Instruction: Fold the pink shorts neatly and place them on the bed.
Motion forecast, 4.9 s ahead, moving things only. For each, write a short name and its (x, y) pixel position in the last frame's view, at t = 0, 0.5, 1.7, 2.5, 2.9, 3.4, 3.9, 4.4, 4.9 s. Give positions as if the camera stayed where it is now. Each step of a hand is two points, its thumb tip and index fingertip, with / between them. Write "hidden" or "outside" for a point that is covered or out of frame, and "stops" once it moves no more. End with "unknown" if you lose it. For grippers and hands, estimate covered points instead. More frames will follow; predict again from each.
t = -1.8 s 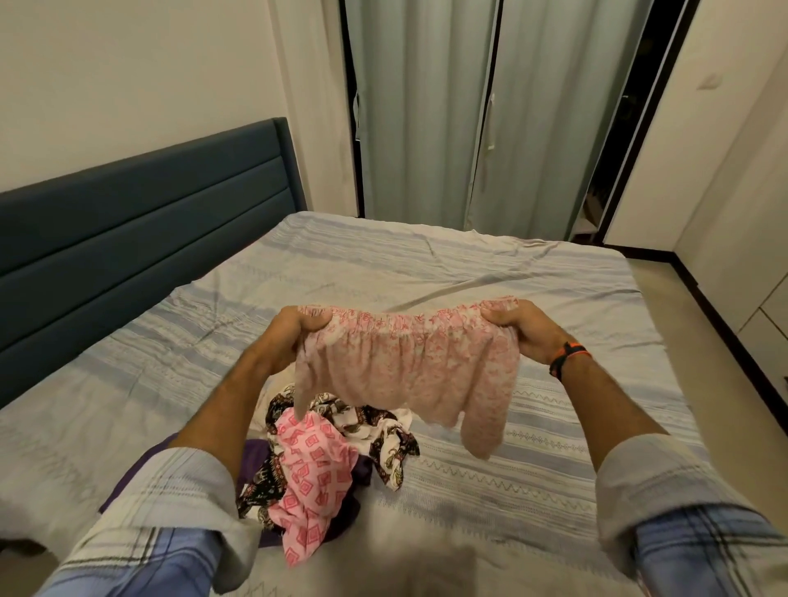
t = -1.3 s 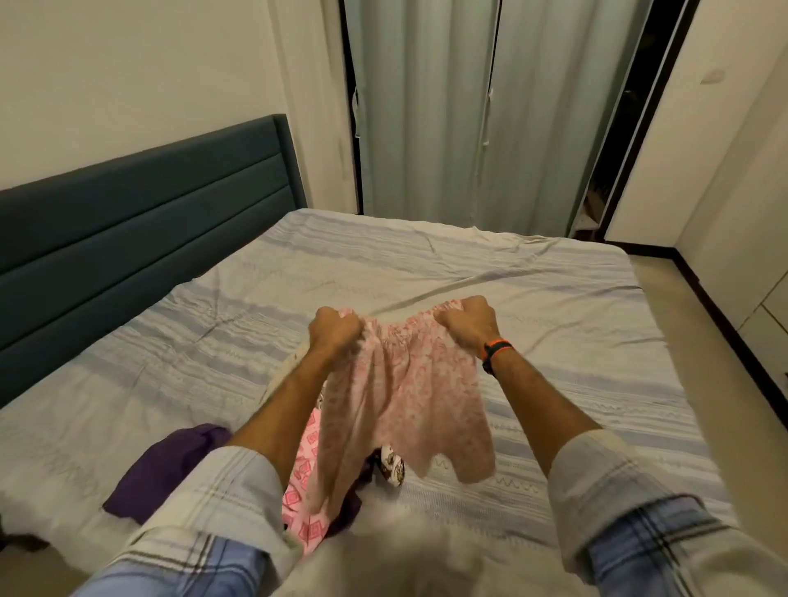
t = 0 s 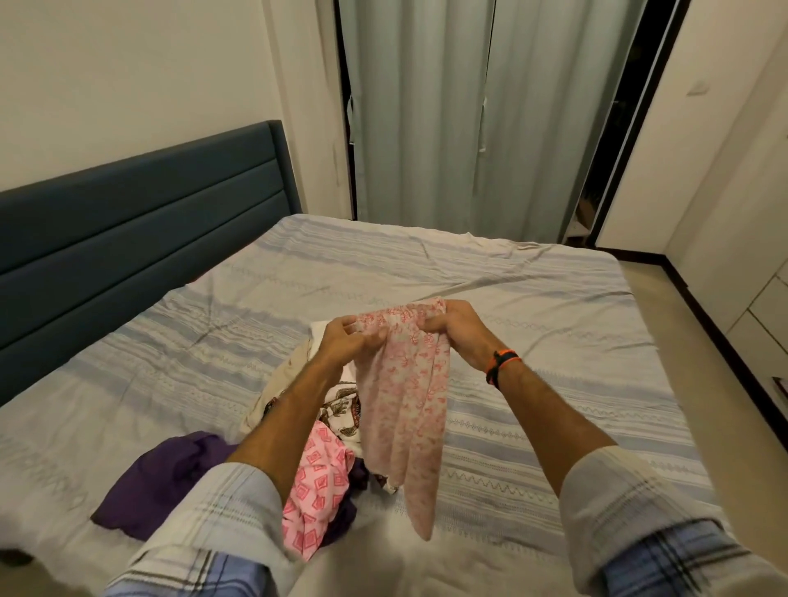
light pink floral shorts: (404, 396) (439, 411) (526, 464) (538, 333) (523, 394) (512, 487) (507, 542) (508, 517) (505, 515)
left hand: (395, 330)/(362, 324) (426, 350)/(407, 350) (503, 388)/(490, 393) (501, 312)/(506, 304) (497, 408)/(490, 405) (476, 539)/(464, 536) outside (477, 535)/(463, 537) (477, 482)/(465, 481)
right hand: (422, 330)/(418, 326) (482, 338)/(484, 344) (586, 402)/(600, 416) (583, 313)/(582, 323) (562, 427)/(570, 443) (553, 568)/(577, 585) outside (549, 563)/(567, 573) (543, 503)/(548, 510)

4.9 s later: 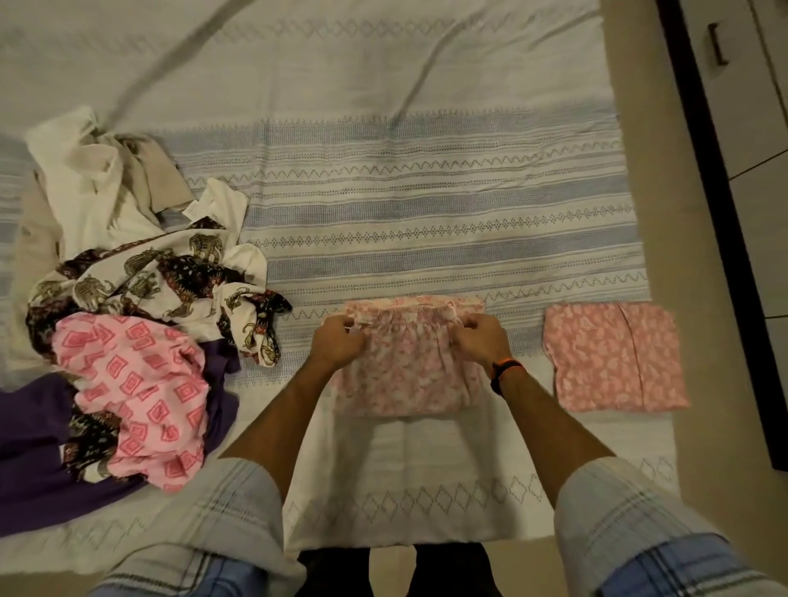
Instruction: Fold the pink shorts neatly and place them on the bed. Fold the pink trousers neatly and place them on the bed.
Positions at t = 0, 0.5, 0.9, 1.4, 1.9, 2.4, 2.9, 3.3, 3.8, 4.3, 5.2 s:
light pink floral shorts: (409, 358) (405, 360) (404, 361) (401, 361) (412, 378) (433, 396) (490, 390) (556, 383) (566, 359) (573, 354) (588, 329)
left hand: (368, 331)/(355, 327) (366, 366)/(323, 358) (375, 360)/(358, 360) (376, 363)/(364, 346) (392, 411)/(378, 383) (415, 459)/(399, 421) (505, 441)/(494, 409) (614, 402)/(584, 375) (609, 378)/(577, 357) (639, 396)/(592, 367) (318, 577)/(291, 547)
right hand: (452, 328)/(459, 339) (449, 359)/(484, 341) (431, 350)/(442, 349) (430, 353)/(438, 335) (461, 398)/(471, 366) (498, 448)/(503, 421) (597, 439)/(598, 414) (694, 390)/(696, 361) (702, 364)/(697, 342) (703, 386)/(698, 361) (402, 529)/(405, 489)

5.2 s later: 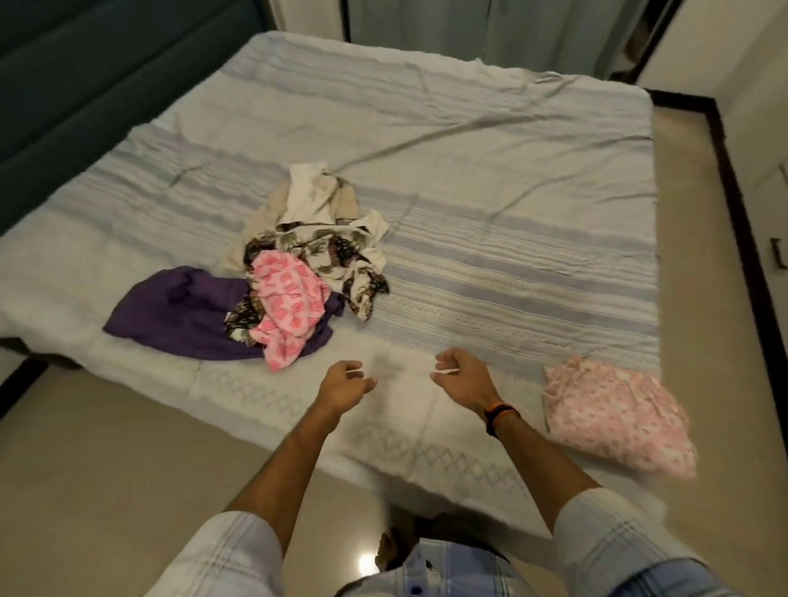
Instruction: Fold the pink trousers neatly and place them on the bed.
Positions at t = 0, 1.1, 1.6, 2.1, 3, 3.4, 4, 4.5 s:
pink diamond-patterned trousers: (288, 304) (288, 304) (290, 299) (274, 287) (268, 221) (249, 250) (261, 259) (322, 243)
left hand: (374, 380)/(361, 370) (252, 316)/(248, 314) (265, 298)/(262, 289) (258, 291)/(256, 281) (230, 180)/(237, 186) (220, 148)/(226, 147) (260, 160)/(273, 150) (370, 106)/(358, 95)
right hand: (431, 374)/(438, 361) (287, 298)/(295, 294) (271, 298)/(303, 285) (269, 266)/(261, 263) (279, 174)/(271, 178) (258, 178)/(278, 169) (265, 159)/(273, 124) (372, 115)/(386, 93)

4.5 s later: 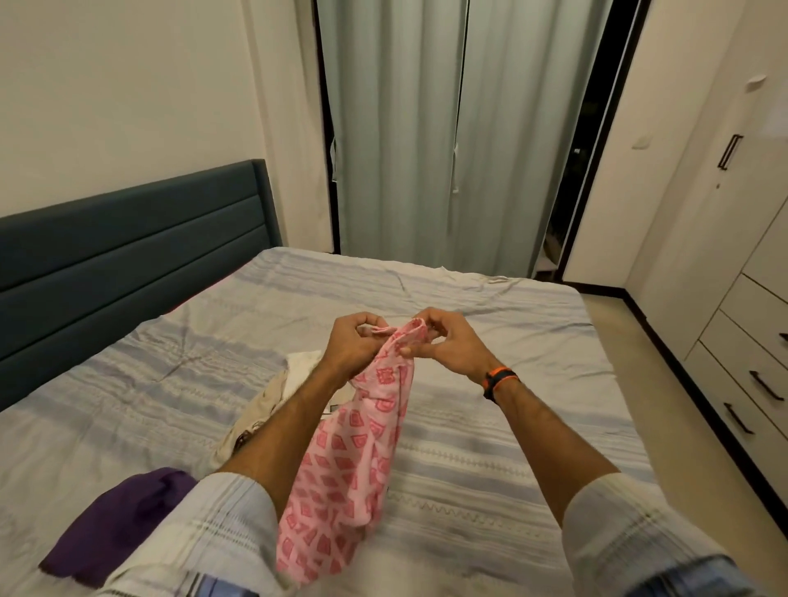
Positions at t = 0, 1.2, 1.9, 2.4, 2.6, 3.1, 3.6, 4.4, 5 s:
pink diamond-patterned trousers: (347, 455) (450, 369) (449, 386) (447, 401) (447, 406) (451, 385) (459, 376) (467, 369) (473, 371)
left hand: (396, 343)/(387, 336) (407, 259)/(404, 281) (415, 288)/(404, 299) (466, 281)/(470, 307) (466, 263)/(492, 303) (446, 301)/(437, 293) (461, 276)/(455, 281) (460, 284)/(457, 295) (464, 285)/(464, 296)
right hand: (402, 353)/(411, 336) (532, 277)/(529, 290) (507, 303)/(513, 318) (472, 302)/(468, 313) (465, 312)/(457, 315) (480, 291)/(477, 296) (507, 274)/(504, 273) (520, 285)/(513, 300) (515, 284)/(515, 304)

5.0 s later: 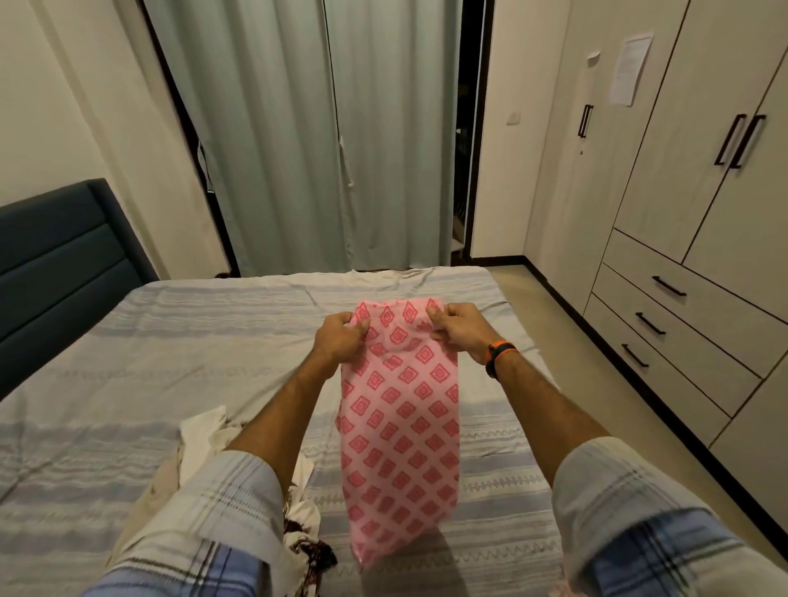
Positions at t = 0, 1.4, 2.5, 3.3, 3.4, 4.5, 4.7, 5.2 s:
pink diamond-patterned trousers: (400, 425) (384, 550) outside outside outside outside outside outside
left hand: (368, 318)/(371, 329) outside outside outside outside outside outside outside
right hand: (427, 306)/(431, 328) outside outside outside outside outside outside outside

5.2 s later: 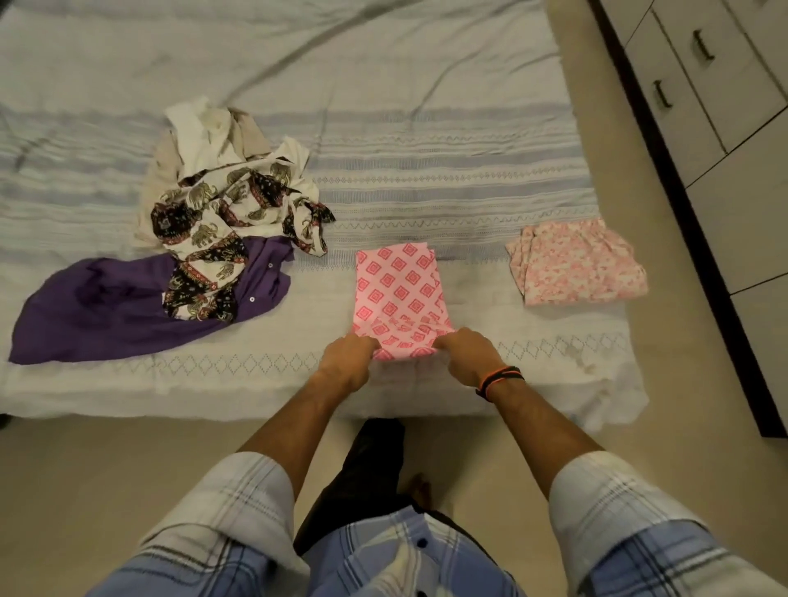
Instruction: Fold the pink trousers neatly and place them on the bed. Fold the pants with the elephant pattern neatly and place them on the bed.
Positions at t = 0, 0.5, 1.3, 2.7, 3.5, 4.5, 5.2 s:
pink diamond-patterned trousers: (399, 303) (389, 253) (387, 225) (454, 220) (629, 230) (641, 211) (620, 245)
left hand: (360, 360)/(378, 347) (362, 272)/(368, 266) (352, 232)/(354, 224) (432, 244)/(424, 241) (578, 254)/(570, 248) (592, 242)/(561, 238) (421, 290)/(397, 281)
right hand: (452, 353)/(433, 347) (440, 271)/(428, 267) (429, 222)/(425, 216) (474, 235)/(478, 235) (633, 247)/(633, 241) (637, 239)/(638, 229) (474, 271)/(476, 257)

